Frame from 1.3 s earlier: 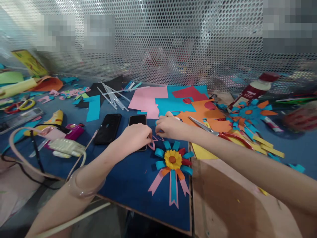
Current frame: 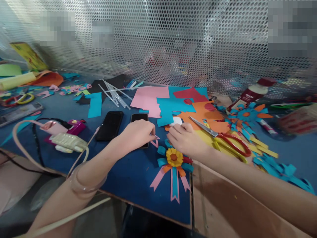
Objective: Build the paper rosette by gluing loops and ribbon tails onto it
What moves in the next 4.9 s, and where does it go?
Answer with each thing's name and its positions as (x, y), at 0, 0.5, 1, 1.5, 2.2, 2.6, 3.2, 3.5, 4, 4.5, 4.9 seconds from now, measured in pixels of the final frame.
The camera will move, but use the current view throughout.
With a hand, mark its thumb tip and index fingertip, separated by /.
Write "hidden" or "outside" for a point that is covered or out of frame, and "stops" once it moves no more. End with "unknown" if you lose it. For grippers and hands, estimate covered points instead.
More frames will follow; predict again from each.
pink paper loop: (155, 142) (155, 140) (159, 141) (162, 143) (164, 144) (165, 144) (165, 145) (165, 145) (165, 145) (162, 143) (162, 143)
left hand: (157, 137)/(152, 137) (158, 135)/(151, 135) (160, 137)/(154, 137) (164, 139)/(158, 139) (166, 140)/(161, 140) (165, 140)/(161, 139) (166, 141)/(161, 141) (167, 142)/(162, 142) (168, 140)/(162, 141) (154, 132)/(153, 132) (152, 129)/(152, 132)
right hand: (170, 136)/(172, 138) (171, 136)/(173, 138) (171, 138)/(173, 140) (172, 138)/(175, 140) (171, 138)/(169, 139) (172, 139)/(172, 141) (173, 140)/(172, 141) (175, 138)/(176, 141) (178, 137)/(178, 141) (182, 137)/(181, 142) (183, 136)/(183, 142)

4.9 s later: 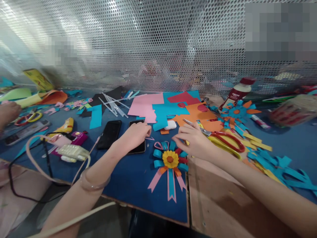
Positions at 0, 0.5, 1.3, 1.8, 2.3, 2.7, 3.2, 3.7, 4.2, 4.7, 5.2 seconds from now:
pink paper loop: (150, 139) (157, 153) stops
left hand: (147, 133)/(148, 136) (155, 146)/(156, 149) (159, 140)/(158, 142) (158, 143)/(157, 144) (160, 141)/(159, 143) (164, 144)/(163, 146) (164, 143)/(163, 146) (164, 144)/(163, 147) (164, 144)/(163, 145) (163, 139)/(159, 142) (161, 143)/(159, 143)
right hand: (175, 138)/(176, 143) (175, 137)/(176, 143) (174, 137)/(176, 142) (175, 137)/(178, 143) (175, 136)/(177, 142) (175, 137)/(177, 142) (175, 137)/(179, 143) (174, 138)/(178, 145) (174, 138)/(178, 144) (175, 137)/(178, 142) (170, 141)/(167, 141)

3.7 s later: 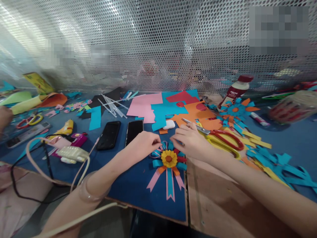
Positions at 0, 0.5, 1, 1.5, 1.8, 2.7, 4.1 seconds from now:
pink paper loop: (160, 149) (161, 148) (158, 148) (158, 148) (157, 145) (152, 140) (152, 140)
pink paper loop: (165, 145) (165, 145) (165, 145) (166, 144) (165, 144) (164, 137) (163, 137)
left hand: (162, 144)/(161, 147) (162, 143)/(161, 145) (161, 139)/(157, 142) (159, 143)/(157, 142) (159, 145)/(159, 145) (152, 137)/(150, 136) (156, 150)/(149, 148)
right hand: (172, 138)/(176, 144) (172, 138)/(176, 144) (173, 136)/(176, 142) (168, 141)/(166, 141) (166, 141)/(165, 142) (167, 132)/(166, 133) (175, 142)/(174, 143)

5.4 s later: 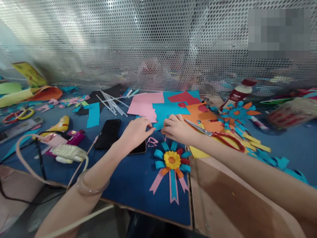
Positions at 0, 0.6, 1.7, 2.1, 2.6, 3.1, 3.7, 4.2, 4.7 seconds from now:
left hand: (155, 129)/(151, 131) (171, 140)/(168, 141) (165, 135)/(162, 139) (166, 137)/(163, 140) (167, 138)/(162, 142) (167, 139)/(163, 143) (167, 140)/(164, 143) (163, 144)/(167, 143) (162, 144)/(166, 145)
right hand: (162, 133)/(163, 132) (191, 163)/(188, 164) (203, 153)/(207, 167) (203, 154)/(208, 168) (202, 154)/(203, 167) stops

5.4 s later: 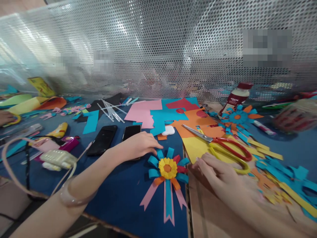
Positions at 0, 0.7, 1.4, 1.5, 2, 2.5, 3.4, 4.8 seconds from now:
left hand: (157, 152)/(163, 150) (157, 148)/(161, 147) (157, 149)/(161, 148) (157, 148)/(161, 148) (155, 147)/(161, 147) (163, 174)/(164, 167) (163, 182)/(164, 172) unknown
right hand: (198, 159)/(200, 174) (186, 154)/(181, 152) (195, 152)/(188, 150) (200, 160)/(194, 157) (203, 169)/(195, 163) (207, 186)/(196, 180) (188, 207)/(181, 199) (200, 199)/(193, 205)

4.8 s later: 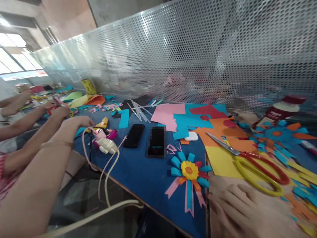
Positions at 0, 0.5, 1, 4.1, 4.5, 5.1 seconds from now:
yellow hot glue gun: (102, 124) (115, 115) (167, 81) hidden (212, 185) (140, 113)
blue paper loop: (176, 162) (176, 162) (176, 162) (176, 159) (175, 162) (155, 178)
right hand: (222, 203)/(214, 207) (238, 198)/(234, 211) (225, 196)/(199, 188) unknown

